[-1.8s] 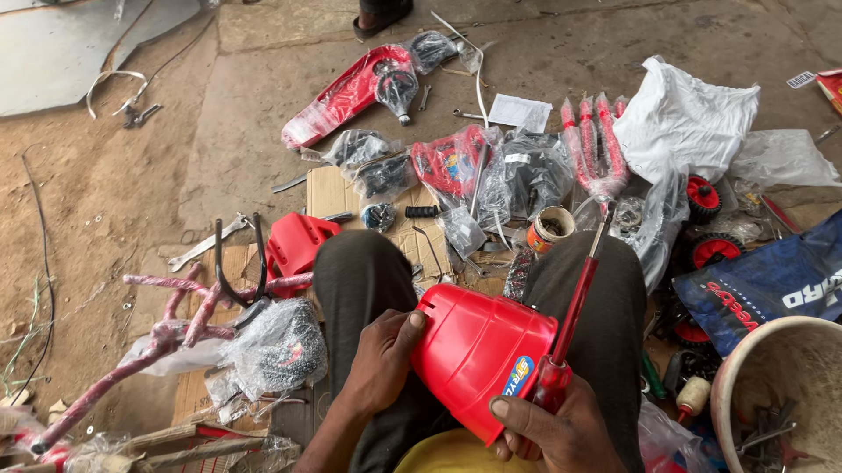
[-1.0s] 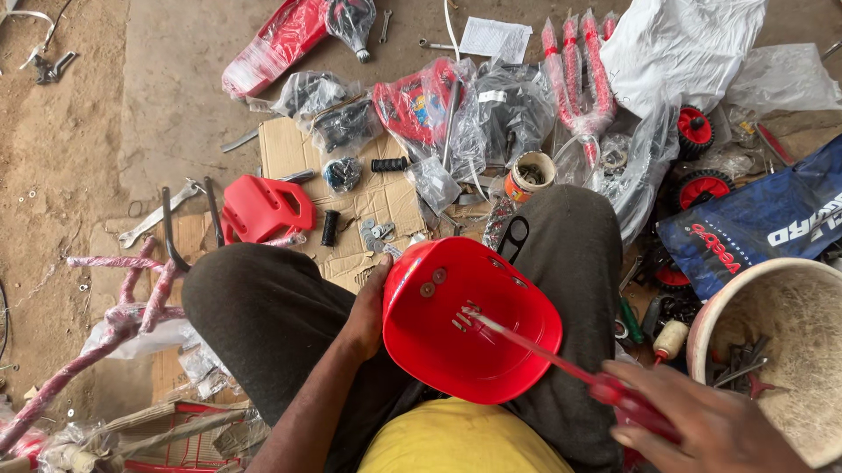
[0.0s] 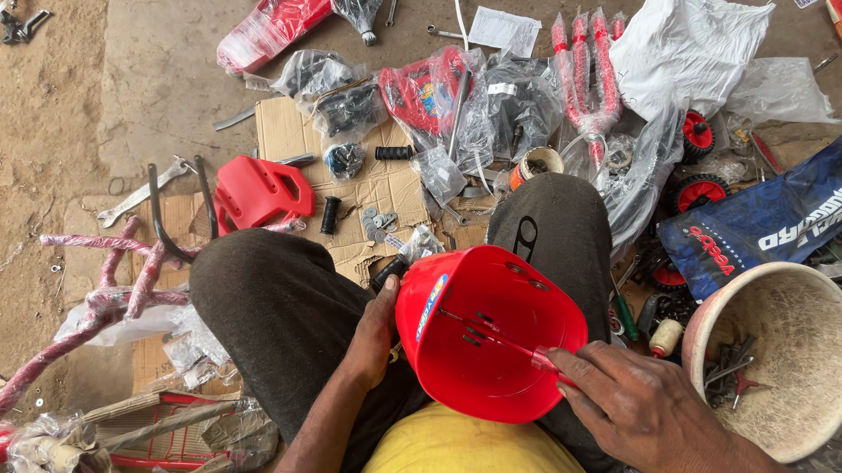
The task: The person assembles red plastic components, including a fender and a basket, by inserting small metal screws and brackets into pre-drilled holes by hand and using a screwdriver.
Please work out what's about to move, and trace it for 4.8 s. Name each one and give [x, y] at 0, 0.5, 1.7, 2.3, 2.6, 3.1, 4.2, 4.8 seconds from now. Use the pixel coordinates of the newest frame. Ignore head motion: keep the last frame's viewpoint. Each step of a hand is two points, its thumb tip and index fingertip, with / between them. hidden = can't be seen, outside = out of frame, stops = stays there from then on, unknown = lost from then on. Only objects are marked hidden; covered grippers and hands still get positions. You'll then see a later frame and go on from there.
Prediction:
red plastic basket with sticker and black bracket: [489, 334] [488, 340] [485, 374] [487, 374] [489, 369] [493, 364] [485, 362] [475, 361]
long red screwdriver: [526, 352] [527, 354] [536, 394] [523, 395] [554, 385] [535, 395] [523, 399] [529, 396]
left hand: [388, 281]/[423, 296] [388, 284]/[418, 332] [399, 298]/[425, 339] [403, 297]/[430, 335] [411, 298]/[433, 342] [407, 285]/[432, 324] [398, 290]/[441, 314] [393, 284]/[437, 292]
right hand: [568, 395]/[549, 348] [563, 394]/[540, 347] [569, 445]/[556, 398] [546, 434]/[543, 405] [566, 379]/[560, 364] [556, 447]/[548, 403] outside/[523, 402] [547, 412]/[565, 391]

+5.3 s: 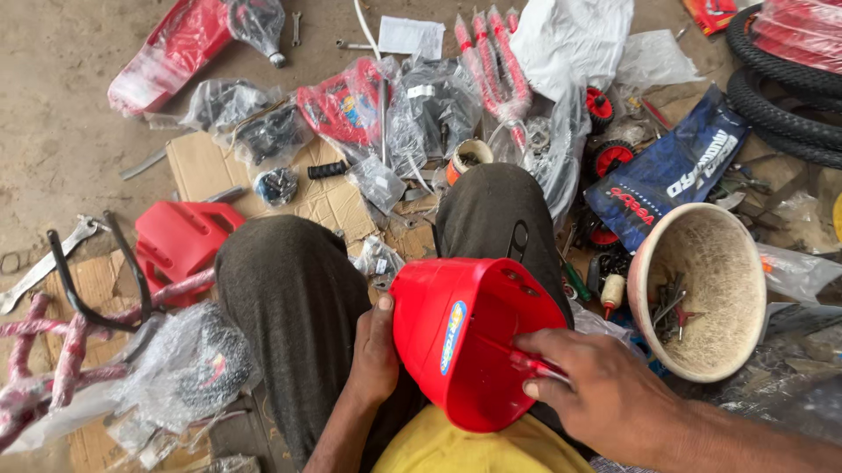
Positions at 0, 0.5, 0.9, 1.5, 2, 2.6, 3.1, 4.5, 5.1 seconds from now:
red plastic basket with sticker and black bracket: [474, 342] [422, 359] [370, 314] [583, 179] [817, 165] [717, 215] stops
long red screwdriver: [524, 359] [563, 365] [724, 285] outside outside [483, 121] [375, 221] [320, 213] [320, 213]
small clear plastic hardware packet: [378, 259] [378, 259] [378, 259] [378, 259] [378, 259] [378, 259] [378, 259] [355, 254] [344, 252]
left hand: [382, 298]/[424, 312] [348, 310]/[388, 308] [358, 307]/[383, 310] [305, 302]/[317, 300] [308, 336]/[294, 321] [182, 211]/[181, 195] [184, 230]/[174, 216] [355, 260]/[351, 252] [334, 252]/[339, 250]
right hand: [523, 387]/[515, 337] [533, 378]/[497, 365] [441, 399]/[450, 395] [670, 232]/[699, 234] [800, 182]/[831, 188] [491, 157]/[502, 139] [409, 263]/[416, 243] [363, 238]/[357, 235] [351, 268]/[349, 253]

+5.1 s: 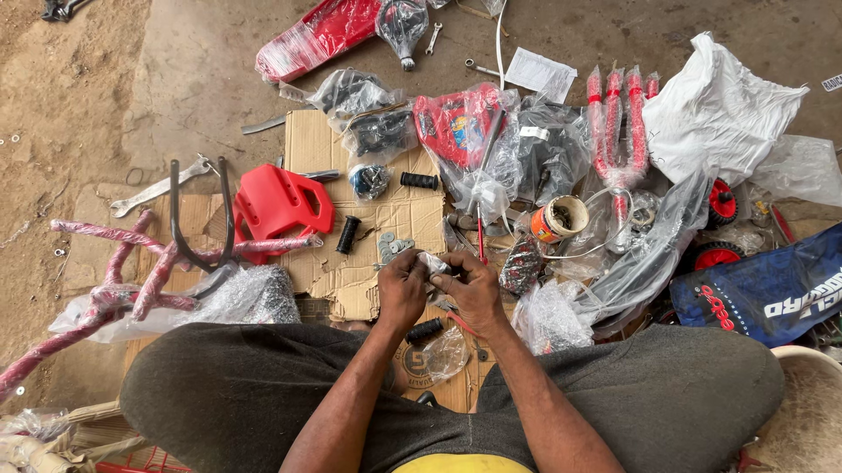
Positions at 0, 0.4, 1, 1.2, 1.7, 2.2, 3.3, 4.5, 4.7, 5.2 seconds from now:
small clear plastic hardware packet: [433, 264] [454, 267] [476, 328] [469, 316] [466, 303] [469, 280] [460, 302] [464, 261] [465, 261] [476, 282]
left hand: [424, 260]/[428, 259] [449, 279]/[445, 270] [442, 282]/[439, 279] [450, 263]/[445, 264] [452, 296]/[461, 266] [465, 291]/[455, 287] [466, 291]/[461, 292] [463, 279]/[461, 290] [461, 278]/[457, 290] [469, 292]/[460, 305]
right hand: [434, 281]/[436, 266] [459, 258]/[453, 243] [508, 285]/[506, 273] [489, 358]/[503, 334] [484, 297]/[478, 309] [480, 276]/[477, 277] [469, 290]/[469, 287] [468, 274]/[464, 275] [462, 277]/[462, 281] [487, 265]/[484, 275]

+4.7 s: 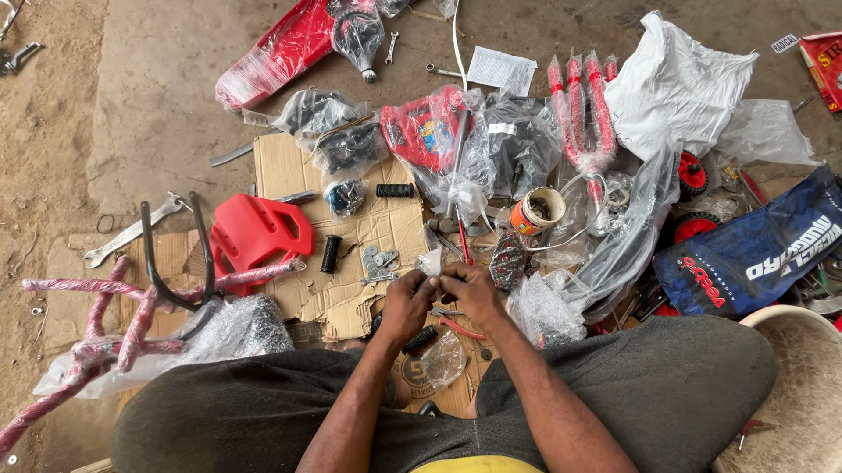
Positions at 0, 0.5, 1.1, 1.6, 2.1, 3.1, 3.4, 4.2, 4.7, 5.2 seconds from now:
small clear plastic hardware packet: [432, 264] [446, 282] [432, 266] [400, 250] [417, 264] [423, 259] [447, 254] [489, 69] [483, 21] [483, 21]
black metal bracket: hidden hidden [435, 289] hidden hidden [408, 228] [375, 251] stops
left hand: [435, 279]/[433, 292] [444, 292]/[436, 306] [393, 259]/[395, 269] [289, 167]/[278, 175] [328, 178]/[314, 179] [333, 217]/[320, 203] [328, 209]/[315, 202] [302, 185]/[289, 186] [315, 205]/[301, 200] [402, 277]/[401, 276]
right hand: [437, 278]/[437, 282] [463, 262]/[461, 272] [447, 261]/[428, 270] [420, 259]/[422, 243] [427, 248]/[426, 230] [430, 254]/[428, 232] [442, 231]/[444, 224] [412, 275]/[412, 269] [415, 278]/[417, 273] [422, 286]/[417, 275]

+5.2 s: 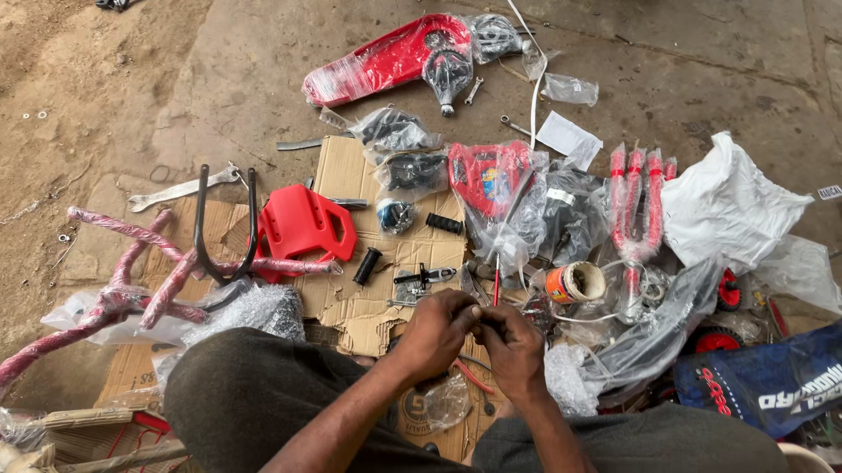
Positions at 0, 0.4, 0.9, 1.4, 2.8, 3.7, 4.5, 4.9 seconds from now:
small metal screw with nut: [478, 317] [494, 337] [491, 341] [493, 340] [494, 337] [488, 342] stops
left hand: [476, 312]/[472, 310] [490, 336]/[499, 332] [489, 339]/[494, 334] [492, 342]/[490, 337] [486, 333]/[491, 330] [476, 335]/[489, 335] [480, 331]/[494, 335] [471, 320]/[495, 338]
right hand: [482, 323]/[479, 311] [501, 336]/[501, 328] [495, 345]/[491, 334] [500, 345]/[493, 335] [504, 342]/[499, 330] [488, 347]/[487, 334] stops

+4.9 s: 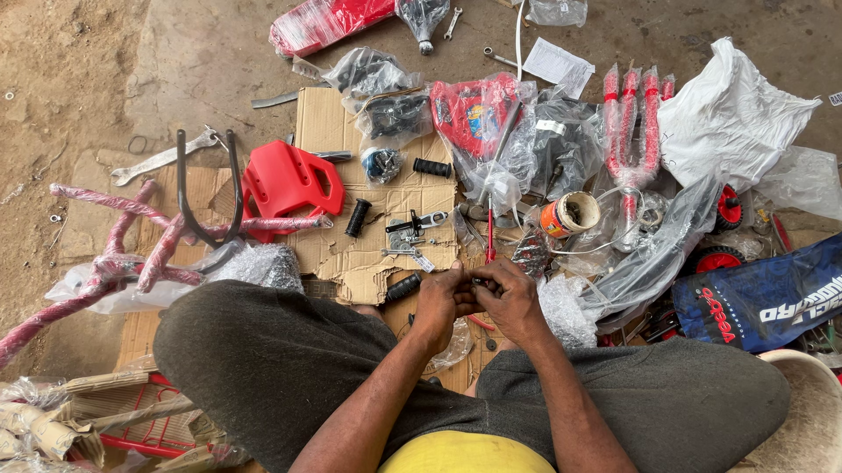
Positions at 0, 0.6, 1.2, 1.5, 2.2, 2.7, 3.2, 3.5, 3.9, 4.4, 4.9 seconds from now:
small metal screw with nut: [471, 279] [475, 276] [557, 312] [545, 339] hidden hidden hidden hidden hidden hidden hidden
red plastic basket: hidden hidden outside outside outside outside [587, 402] [528, 374] [590, 379] [563, 300] [532, 212]
large clear plastic bag: hidden hidden outside outside [590, 406] outside [571, 353] [539, 344] [589, 339] [730, 377] [800, 416]
left hand: [454, 263]/[481, 279] [469, 272]/[474, 271] [530, 328]/[537, 312] [505, 335]/[515, 324] [392, 275]/[388, 259] [395, 287]/[393, 273] [404, 303]/[403, 288] [426, 277]/[423, 271] [464, 288]/[461, 284] [700, 423]/[699, 414] [441, 229]/[437, 217]
right hand: [476, 288]/[474, 276] [481, 287]/[479, 272] [597, 336]/[582, 326] [605, 353]/[593, 346] [639, 445]/[653, 433] [777, 430]/[776, 423] [642, 358]/[661, 342] [624, 364]/[622, 353] [517, 445]/[527, 433] [695, 342]/[701, 328] [550, 299]/[544, 276]

